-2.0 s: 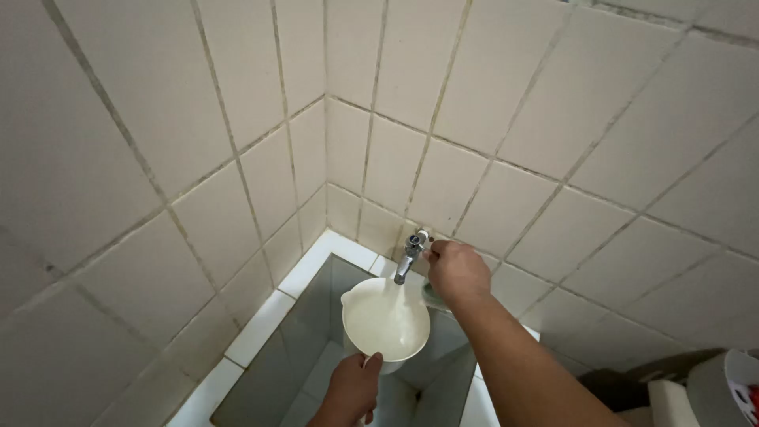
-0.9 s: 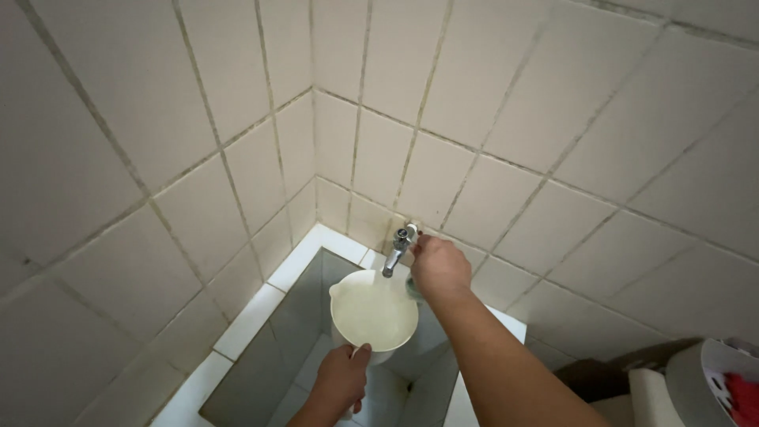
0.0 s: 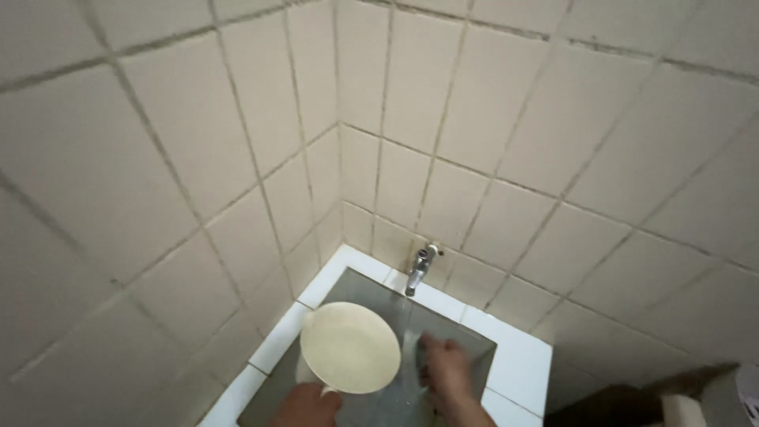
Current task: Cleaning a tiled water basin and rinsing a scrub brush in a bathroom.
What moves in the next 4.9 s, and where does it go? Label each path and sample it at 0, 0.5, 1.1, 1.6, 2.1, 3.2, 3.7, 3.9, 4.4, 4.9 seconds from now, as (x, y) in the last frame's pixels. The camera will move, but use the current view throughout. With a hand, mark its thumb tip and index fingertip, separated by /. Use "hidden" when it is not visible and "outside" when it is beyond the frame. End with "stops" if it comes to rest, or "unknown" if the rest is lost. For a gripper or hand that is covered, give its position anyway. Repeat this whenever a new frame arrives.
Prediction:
white plastic water dipper: (350, 349) (319, 245) (429, 249) (499, 350) (380, 412) (395, 331) (411, 314) (410, 320) (412, 328) (410, 332)
mint green scrub brush: (413, 359) (364, 294) (414, 351) (477, 425) outside (434, 310) (456, 296) (456, 298) (473, 299) (478, 357)
chrome tap lever: (423, 256) (423, 256) (423, 256) (423, 256) (423, 256) (430, 253) (435, 250) (431, 252) (444, 266) (444, 266)
left hand: (332, 395)/(329, 404) (340, 295)/(325, 283) (437, 324)/(410, 293) (457, 424)/(458, 402) outside (386, 363)/(386, 367) (399, 350)/(399, 363) (393, 346)/(395, 358) (396, 360)/(394, 367) (395, 369)/(394, 376)
right hand: (432, 330)/(427, 349) (365, 269)/(357, 269) (399, 303)/(390, 298) (459, 342)/(445, 339) (374, 412)/(365, 415) (407, 268)/(437, 256) (440, 268)/(435, 249) (437, 271)/(432, 248) (448, 270)/(470, 261) (455, 314)/(477, 317)

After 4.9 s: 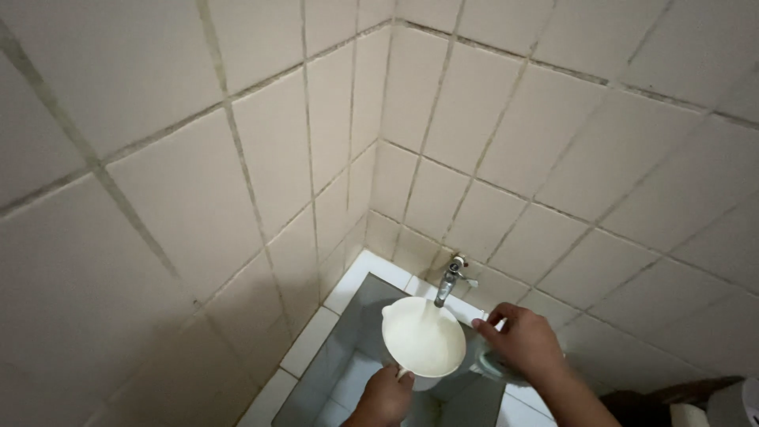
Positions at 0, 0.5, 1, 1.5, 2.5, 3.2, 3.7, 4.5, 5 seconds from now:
white plastic water dipper: (423, 339) (424, 340) (421, 332) (421, 329) (416, 333) (404, 315) (354, 317) outside outside
mint green scrub brush: (496, 366) (486, 334) (469, 318) hidden hidden (453, 339) (405, 297) (335, 394) outside
chrome tap lever: (470, 281) (470, 281) (470, 281) (470, 281) (464, 277) (453, 270) stops
left hand: (410, 375)/(407, 382) (409, 373)/(403, 381) (409, 369)/(404, 373) (412, 365)/(405, 370) (412, 368)/(407, 369) (401, 351)/(400, 353) (353, 339)/(361, 347) outside outside
right hand: (475, 325)/(493, 328) (473, 299)/(487, 285) (464, 288)/(477, 274) (456, 299)/(472, 276) (451, 315)/(469, 279) (444, 307)/(454, 288) (387, 300)/(404, 276) (324, 413)/(326, 376) outside

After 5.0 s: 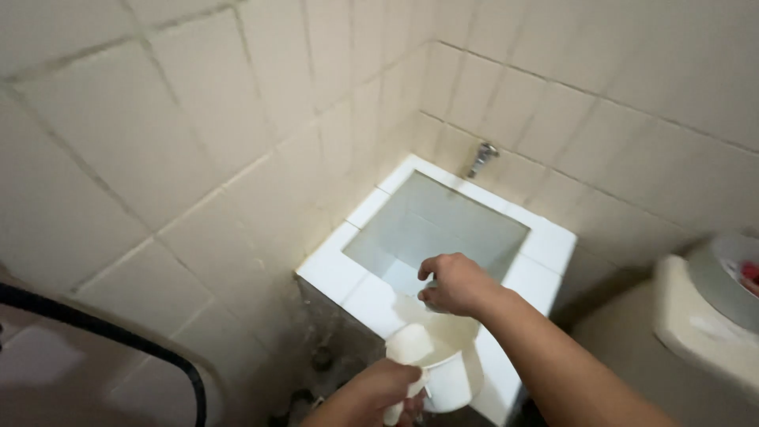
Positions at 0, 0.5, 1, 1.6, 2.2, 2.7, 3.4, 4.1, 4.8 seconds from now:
white plastic water dipper: (434, 359) (458, 340) (490, 290) (423, 259) (374, 270) (437, 199) (435, 175) (427, 205) (460, 204)
mint green scrub brush: (454, 281) (521, 371) (500, 329) (512, 318) (535, 364) (482, 235) (449, 221) (408, 255) (435, 246)
left hand: (418, 369)/(425, 383) (465, 424)/(457, 396) (484, 365)/(464, 320) (408, 333)/(394, 300) (366, 328)/(355, 333) (444, 246)/(430, 256) (449, 230)/(437, 227) (416, 236)/(404, 228) (440, 234)/(432, 223)
right hand: (424, 299)/(426, 281) (498, 356)/(505, 340) (507, 287)/(500, 285) (536, 304)/(531, 294) (552, 325)/(547, 335) (490, 213)/(492, 211) (468, 196)/(456, 207) (473, 158)/(484, 159) (491, 173)/(487, 152)

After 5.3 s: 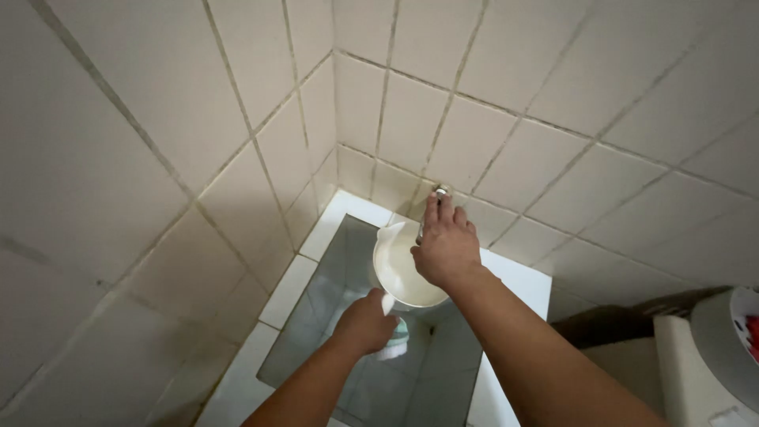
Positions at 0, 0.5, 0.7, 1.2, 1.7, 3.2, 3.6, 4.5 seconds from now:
mint green scrub brush: (395, 338) (396, 338) (398, 334) (380, 337) (393, 336) (372, 340) (377, 346) (375, 348)
left hand: (397, 321)/(381, 299) (397, 320)/(384, 300) (398, 318)/(383, 298) (387, 318)/(374, 296) (391, 320)/(375, 299) (373, 320)/(359, 302) (378, 327)/(365, 310) (376, 329)/(361, 312)
right hand: (414, 252)/(437, 194) (412, 258)/(433, 195) (417, 256)/(433, 194) (407, 270)/(418, 209) (409, 276)/(420, 210) (394, 248)/(402, 216) (479, 193)/(478, 186) (433, 226)/(459, 215)

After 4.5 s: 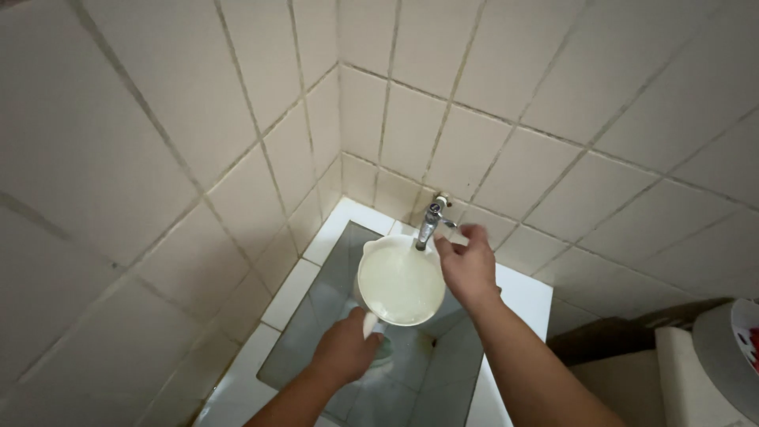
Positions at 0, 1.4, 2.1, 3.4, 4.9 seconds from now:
white plastic water dipper: (401, 281) (428, 289) (442, 300) (461, 274) (533, 292)
mint green scrub brush: (379, 356) (467, 328) (427, 381) hidden (355, 339)
left hand: (380, 337)/(366, 320) (387, 335)/(384, 312) (429, 389)/(414, 353) (413, 313)/(408, 309) (359, 332)/(348, 348)
right hand: (437, 237)/(463, 227) (457, 312)/(446, 311) (429, 338)/(424, 349) (464, 332)/(486, 324) (547, 340)/(531, 341)

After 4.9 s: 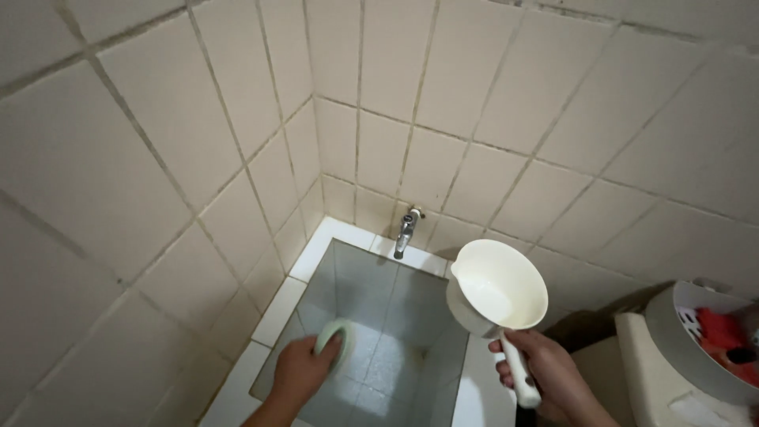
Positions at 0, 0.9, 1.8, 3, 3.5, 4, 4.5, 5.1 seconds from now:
white plastic water dipper: (497, 288) (489, 301) (411, 285) (392, 285) (388, 282) (389, 286) (386, 279) (384, 272)
mint green scrub brush: (336, 345) (328, 383) (360, 295) (349, 299) (347, 303) (348, 314) (348, 305) (348, 298)
chrome tap lever: (409, 221) (409, 221) (409, 221) (411, 225) (417, 235) stops
left hand: (339, 338)/(330, 355) (340, 389)/(324, 392) (387, 305)/(383, 312) (376, 312)/(360, 311) (374, 316)/(359, 315) (369, 313)/(356, 313) (374, 319)/(360, 315) (379, 317)/(361, 316)
right hand: (511, 331)/(498, 334) (501, 336)/(499, 345) (393, 316)/(398, 331) (418, 233)/(410, 219) unknown

